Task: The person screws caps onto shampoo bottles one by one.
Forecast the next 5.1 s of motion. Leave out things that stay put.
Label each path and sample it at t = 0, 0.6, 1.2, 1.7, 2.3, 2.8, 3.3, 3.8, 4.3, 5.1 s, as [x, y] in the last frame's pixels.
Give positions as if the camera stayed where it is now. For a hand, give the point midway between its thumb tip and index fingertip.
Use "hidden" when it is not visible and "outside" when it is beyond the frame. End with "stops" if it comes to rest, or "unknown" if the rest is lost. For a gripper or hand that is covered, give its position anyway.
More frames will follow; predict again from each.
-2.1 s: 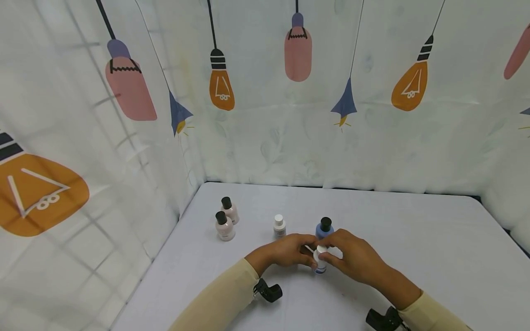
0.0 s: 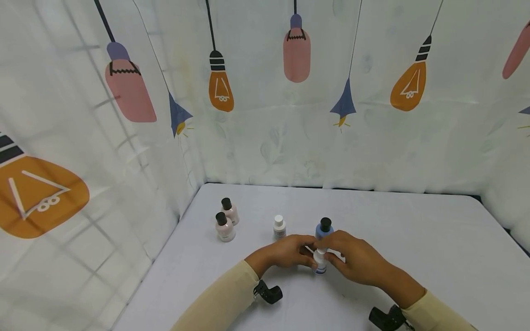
right hand: [315, 255] [313, 255] [314, 256] [314, 256] [313, 256] [313, 257] [313, 256] [313, 256] [313, 256] [331, 247]

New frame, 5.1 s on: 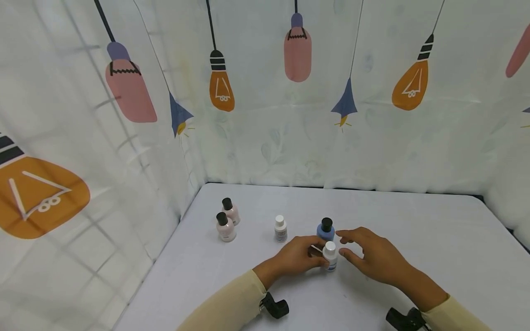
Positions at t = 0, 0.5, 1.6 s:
small white bottle with blue label: [330, 259] [343, 255] [364, 245]
white bottle cap: [330, 246] [345, 242] [366, 233]
left hand: [323, 260] [337, 255] [360, 246]
right hand: [333, 247] [350, 239] [369, 227]

